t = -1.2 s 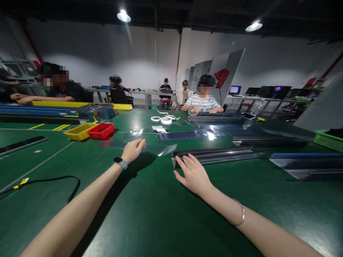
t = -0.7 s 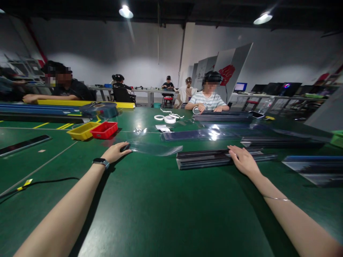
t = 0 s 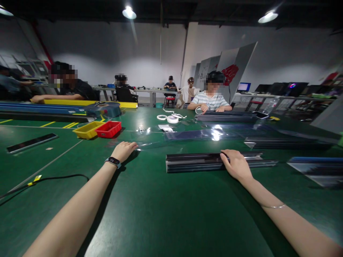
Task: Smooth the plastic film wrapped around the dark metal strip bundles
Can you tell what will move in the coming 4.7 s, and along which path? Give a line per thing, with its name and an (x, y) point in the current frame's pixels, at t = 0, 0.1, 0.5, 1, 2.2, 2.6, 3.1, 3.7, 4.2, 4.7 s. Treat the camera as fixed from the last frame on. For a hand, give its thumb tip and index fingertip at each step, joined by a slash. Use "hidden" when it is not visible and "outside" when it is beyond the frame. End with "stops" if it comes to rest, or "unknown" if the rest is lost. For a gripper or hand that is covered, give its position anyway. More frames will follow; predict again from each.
dark metal strip bundle: (217, 162) (213, 163) (205, 167) (205, 167) (208, 166) (207, 167) (206, 167) (206, 165) (203, 164) (203, 165)
clear plastic film: (150, 146) (150, 145) (150, 145) (150, 145) (165, 150) (180, 161) (193, 164) (201, 161) stops
left hand: (138, 147)/(136, 147) (137, 147)/(136, 148) (139, 149)/(138, 147) (139, 150)/(139, 147) (176, 170)/(180, 165) (180, 177)/(185, 169) (180, 177)/(186, 168) (170, 173)/(173, 164) (165, 174)/(165, 164) (164, 172)/(163, 165)
right hand: (222, 156)/(221, 151) (219, 157)/(218, 152) (211, 162)/(209, 154) (211, 162)/(209, 155) (212, 162)/(208, 153) (202, 183)/(196, 175) (198, 172)/(195, 162) (210, 169)/(208, 161) (215, 167)/(214, 159) (213, 168)/(212, 160)

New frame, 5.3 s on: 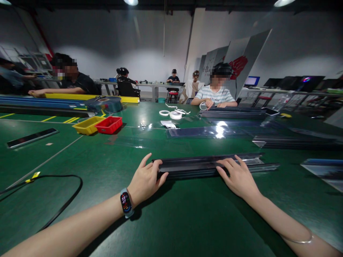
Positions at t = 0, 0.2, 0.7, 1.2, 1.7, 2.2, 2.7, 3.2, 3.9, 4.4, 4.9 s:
left hand: (166, 174)/(164, 168) (166, 174)/(165, 165) (166, 171)/(165, 158) (166, 173)/(166, 162) (167, 175)/(168, 166) (168, 176)/(169, 171) stops
right hand: (219, 169)/(218, 163) (220, 168)/(218, 161) (219, 165)/(216, 154) (223, 165)/(220, 159) (225, 165)/(220, 160) (224, 165)/(220, 160) (224, 165)/(220, 160) (204, 172)/(200, 164) (235, 165)/(232, 162) (241, 162)/(239, 160) (241, 163)/(239, 162)

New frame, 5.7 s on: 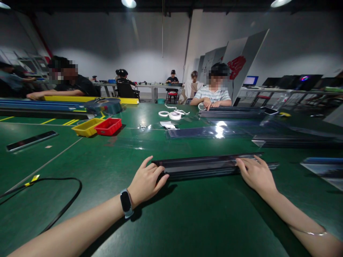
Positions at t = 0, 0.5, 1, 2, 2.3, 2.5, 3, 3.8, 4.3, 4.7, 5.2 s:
left hand: (167, 176)/(167, 173) (167, 176)/(170, 168) (165, 172)/(166, 163) (163, 174)/(166, 175) (162, 174)/(166, 173) (161, 173)/(166, 173) (160, 171)/(166, 171) (160, 175)/(162, 176) (162, 175)/(163, 176) (162, 174)/(162, 176) (166, 177)/(164, 175)
right hand: (237, 164)/(237, 162) (239, 162)/(236, 157) (236, 162)/(232, 153) (236, 167)/(233, 161) (230, 173)/(224, 162) (233, 171)/(227, 164) (235, 169)/(227, 161) (238, 170)/(231, 164) (236, 169)/(230, 165) (235, 169)/(227, 163) (232, 169)/(226, 164)

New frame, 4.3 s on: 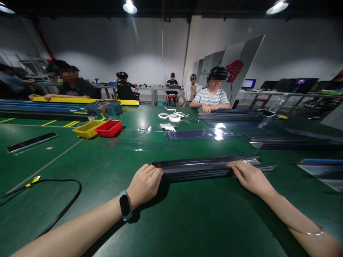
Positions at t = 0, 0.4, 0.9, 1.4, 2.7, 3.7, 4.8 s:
left hand: (162, 176)/(163, 176) (162, 174)/(162, 177) (166, 178)/(164, 175) (168, 181)/(160, 178) stops
right hand: (234, 170)/(229, 166) (233, 170)/(226, 164) (231, 170)/(225, 165) (225, 176)/(225, 167) stops

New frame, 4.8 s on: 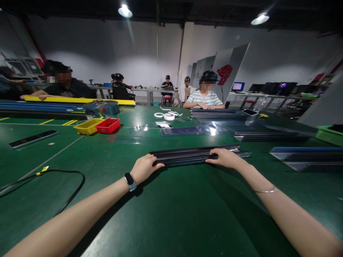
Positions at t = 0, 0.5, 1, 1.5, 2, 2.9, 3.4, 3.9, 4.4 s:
dark metal strip bundle: (197, 156) (197, 155) (195, 153) (195, 151) (196, 152) (195, 151) (198, 152) (202, 147) (201, 147)
clear plastic film: (195, 154) (195, 153) (193, 151) (193, 150) (194, 151) (193, 150) (195, 150) (200, 145) (199, 146)
left hand: (163, 165)/(156, 165) (161, 166)/(158, 163) (144, 151)/(147, 146) (145, 147)/(149, 150) (160, 165)/(160, 159) (160, 163)/(160, 157) (159, 161)/(158, 154) (163, 152)/(163, 145) (164, 154)/(163, 150)
right hand: (208, 161)/(210, 157) (165, 170)/(169, 162) (162, 168)/(169, 162) (162, 167)/(169, 162) (163, 167)/(164, 161) (163, 166)/(167, 163) (163, 163)/(166, 159) (167, 157)/(169, 151) (165, 156)/(166, 149)

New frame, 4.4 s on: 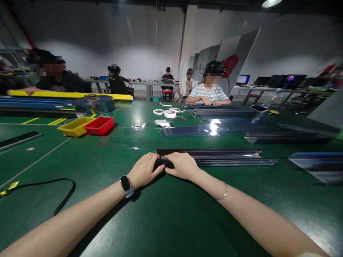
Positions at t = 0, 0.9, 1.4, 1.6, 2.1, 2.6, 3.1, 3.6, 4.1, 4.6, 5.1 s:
left hand: (164, 166)/(162, 160) (163, 166)/(162, 163) (165, 168)/(163, 164) (165, 167)/(162, 164) (161, 164)/(156, 166) (164, 167)/(159, 167) (164, 165)/(158, 166) stops
right hand: (165, 168)/(166, 158) (166, 169)/(171, 164) (165, 170)/(167, 160) (166, 170)/(168, 161) (165, 170)/(168, 164) (165, 171)/(168, 164) (165, 170)/(168, 164) (166, 169)/(171, 165) (166, 169)/(169, 163) (166, 167)/(172, 161) (166, 167)/(171, 160)

